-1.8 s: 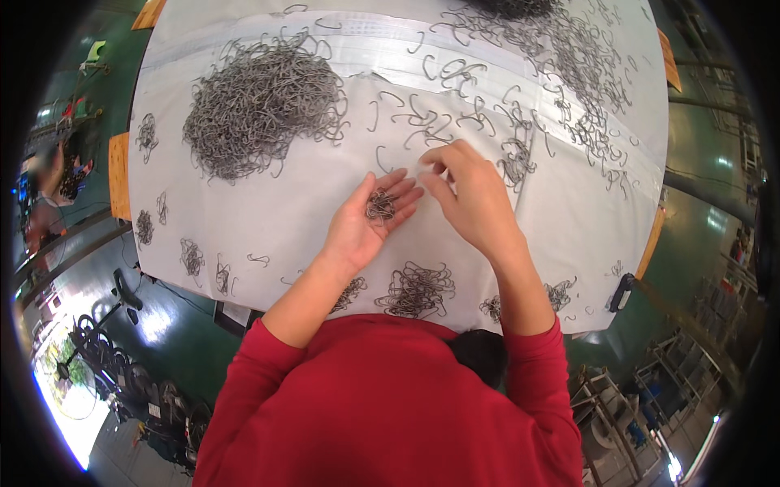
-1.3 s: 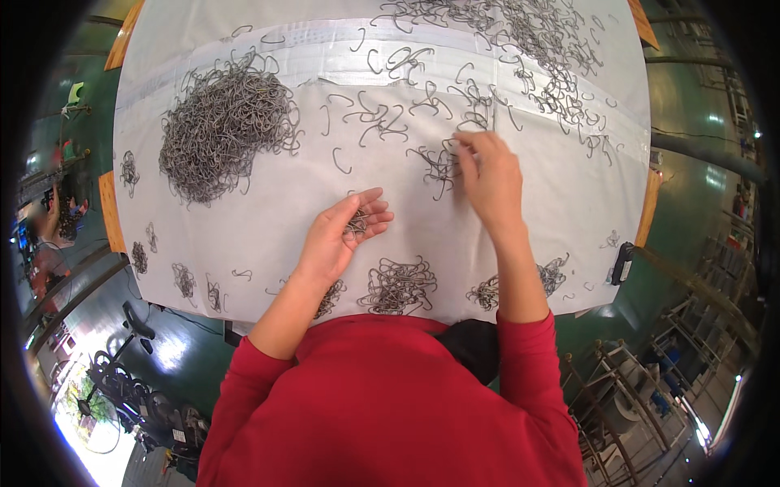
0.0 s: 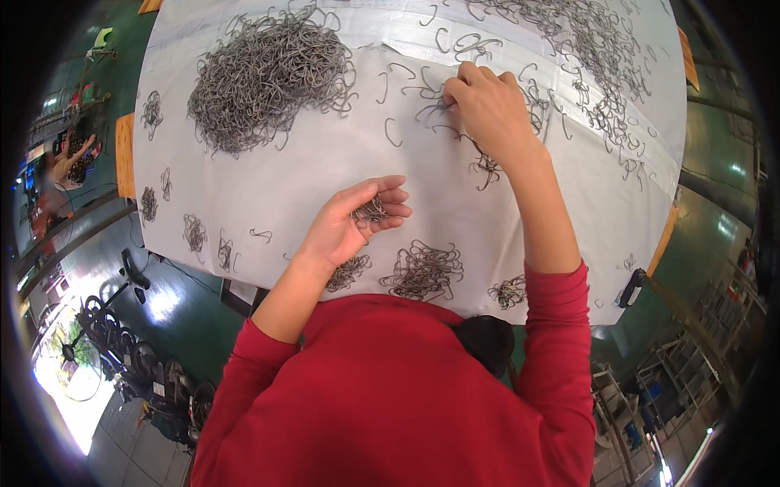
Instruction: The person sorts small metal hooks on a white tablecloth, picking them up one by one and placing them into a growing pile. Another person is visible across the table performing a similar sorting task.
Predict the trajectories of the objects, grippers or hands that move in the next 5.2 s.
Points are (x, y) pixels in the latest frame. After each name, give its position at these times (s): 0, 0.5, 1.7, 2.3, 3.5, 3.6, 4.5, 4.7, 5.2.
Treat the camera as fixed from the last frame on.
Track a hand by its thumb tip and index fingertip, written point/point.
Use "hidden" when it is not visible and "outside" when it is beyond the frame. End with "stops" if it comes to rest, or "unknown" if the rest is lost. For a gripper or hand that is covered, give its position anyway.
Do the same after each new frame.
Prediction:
handful of small metal hooks: (370, 209) (356, 210) (357, 208) (359, 207) (329, 212) (298, 217) (221, 258) (228, 242) (317, 212)
left hand: (370, 186)/(398, 180) (353, 186)/(379, 178) (355, 182)/(381, 176) (355, 181)/(381, 175) (321, 189)/(345, 178) (287, 195)/(311, 179) (204, 250)/(211, 227) (209, 236)/(217, 211) (307, 191)/(329, 174)
right hand: (460, 102)/(456, 98) (475, 178)/(473, 170) (457, 193)/(462, 187) (466, 188)/(468, 183) (527, 157)/(533, 161) (538, 160)/(544, 161) (311, 246)/(290, 241) (310, 255)/(297, 248) (498, 212)/(501, 183)

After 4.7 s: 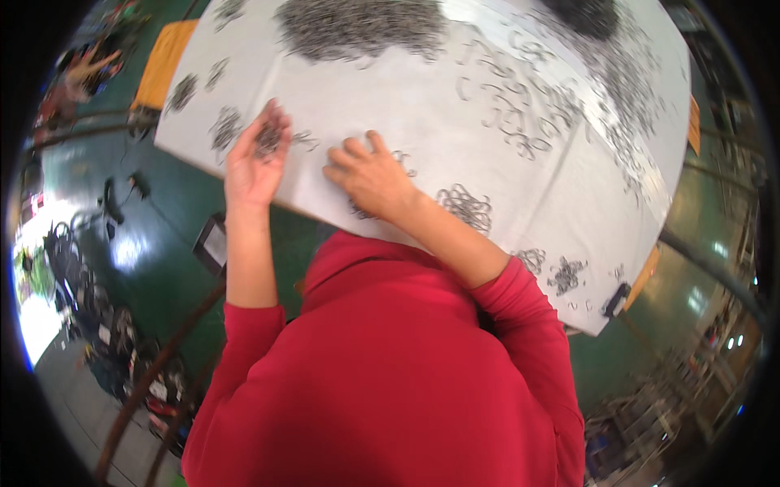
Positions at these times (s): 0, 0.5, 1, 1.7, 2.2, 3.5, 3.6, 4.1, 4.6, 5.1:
handful of small metal hooks: (269, 138) (378, 132) (409, 149) (460, 168) (433, 155) (424, 137) (426, 138) (427, 138) (424, 137) (421, 134)
left hand: (255, 122)/(271, 105) (379, 109)/(397, 106) (418, 126)/(434, 129) (472, 144)/(487, 158) (440, 130)/(455, 143) (428, 114)/(445, 126) (428, 114)/(446, 127) (429, 114)/(448, 126) (428, 113)/(447, 124) (428, 109)/(442, 119)
right hand: (348, 179)/(335, 169) (527, 187)/(534, 163) (525, 173)/(525, 159) (513, 171)/(510, 168) (531, 168)/(544, 149) (550, 125)/(549, 123) (536, 129)/(536, 129) (539, 123)/(543, 124) (565, 137)/(561, 135) (573, 280)/(577, 273)

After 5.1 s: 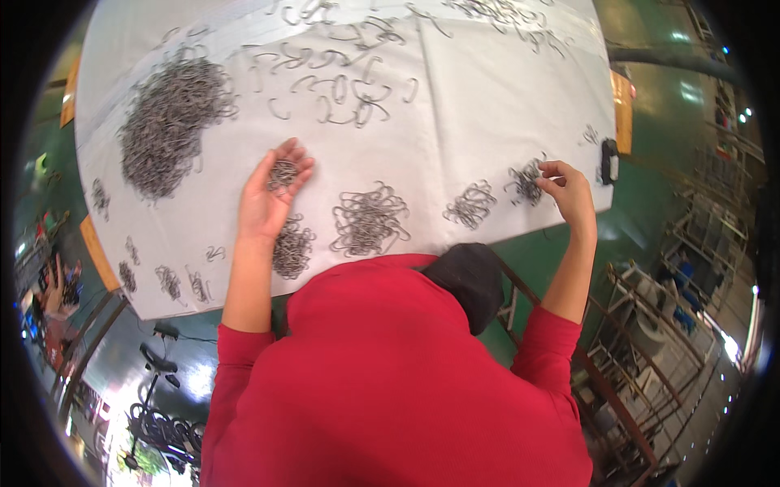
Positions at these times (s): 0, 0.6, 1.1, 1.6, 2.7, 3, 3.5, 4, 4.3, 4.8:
loose group of metal hooks: (347, 95) (347, 95) (347, 95) (347, 95) (347, 95) (347, 95) (347, 95) (315, 100) (323, 105) (320, 89)
right hand: (539, 180)/(540, 170) (382, 67)/(385, 61) (424, 40)/(411, 20) (362, 56)/(367, 54) (468, 171)/(474, 175) (475, 184)/(478, 166) (381, 55)/(402, 18) (283, 76)/(285, 30) (249, 70)/(243, 35) (348, 114)/(342, 58)

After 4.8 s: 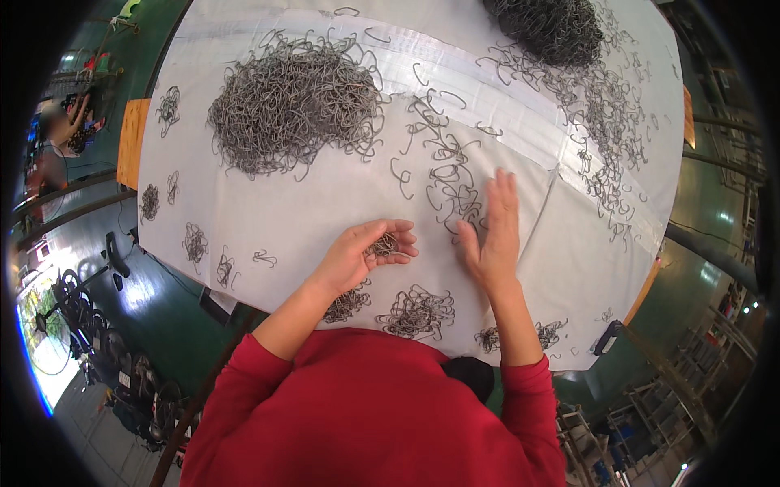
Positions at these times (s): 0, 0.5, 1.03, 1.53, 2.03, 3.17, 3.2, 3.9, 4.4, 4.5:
handful of small metal hooks: (383, 245) (383, 245) (384, 246) (384, 248) (384, 247) (307, 228) (305, 227) (307, 230) (354, 228) (373, 222)
cluster of gray metal hooks: (609, 183) (609, 183) (609, 183) (609, 183) (609, 183) (609, 183) (607, 185) (508, 161) (495, 183) (490, 181)
left hand: (382, 223)/(408, 226) (380, 224)/(408, 228) (379, 223)/(409, 229) (378, 225)/(410, 231) (379, 225)/(409, 231) (292, 207)/(315, 199) (292, 206)/(315, 198) (294, 209)/(320, 201) (350, 205)/(377, 202) (373, 196)/(400, 195)
right hand: (461, 222)/(491, 179) (434, 224)/(478, 178) (440, 228)/(499, 188) (441, 242)/(494, 203) (425, 213)/(486, 167) (626, 194)/(637, 194) (620, 187)/(633, 183) (454, 199)/(474, 162) (457, 223)/(477, 185) (456, 214)/(472, 181)

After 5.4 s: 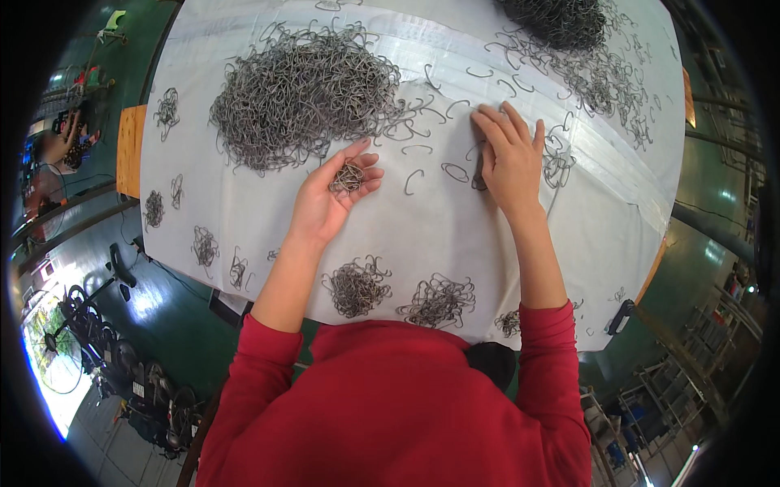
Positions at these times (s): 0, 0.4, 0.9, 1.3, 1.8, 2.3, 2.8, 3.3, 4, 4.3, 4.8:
handful of small metal hooks: (347, 178) (349, 177) (348, 177) (345, 177) (343, 178) (391, 200) (394, 219) (416, 227) (439, 231) (396, 231) (384, 225)
left hand: (337, 154)/(364, 144) (337, 153)/(366, 143) (337, 153)/(365, 143) (335, 155)/(363, 143) (334, 156)/(360, 145) (384, 171)/(414, 172) (390, 193)/(413, 195) (412, 192)/(444, 205) (438, 200)/(460, 214) (391, 201)/(416, 210) (375, 195)/(405, 203)
right hand: (492, 140)/(481, 115) (461, 140)/(461, 113) (436, 143)/(450, 110) (451, 118)/(480, 84) (479, 90)/(486, 86) (445, 145)/(451, 146) (521, 187)/(520, 172) (568, 145)/(570, 146) (579, 161)/(572, 150) (546, 147)/(535, 138) (524, 144)/(511, 137)

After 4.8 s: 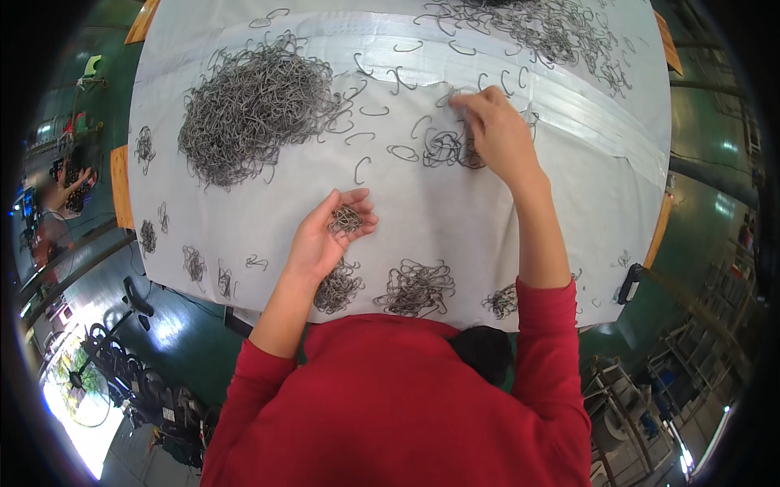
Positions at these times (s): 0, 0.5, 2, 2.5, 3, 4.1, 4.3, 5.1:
handful of small metal hooks: (345, 219) (347, 219) (372, 223) stops
cluster of gray metal hooks: (448, 147) (448, 147) (448, 147) (448, 147) (448, 147) (448, 147) (436, 120) (425, 146)
left hand: (331, 192)/(364, 194) (333, 191)/(364, 193) (364, 194)/(393, 198) stops
right hand: (476, 111)/(460, 107) (488, 137)/(474, 130) (512, 81)/(497, 80) (519, 132)/(504, 122) (513, 154)/(496, 142) (479, 151)/(465, 114) (471, 158)/(454, 123) (499, 148)/(498, 138)

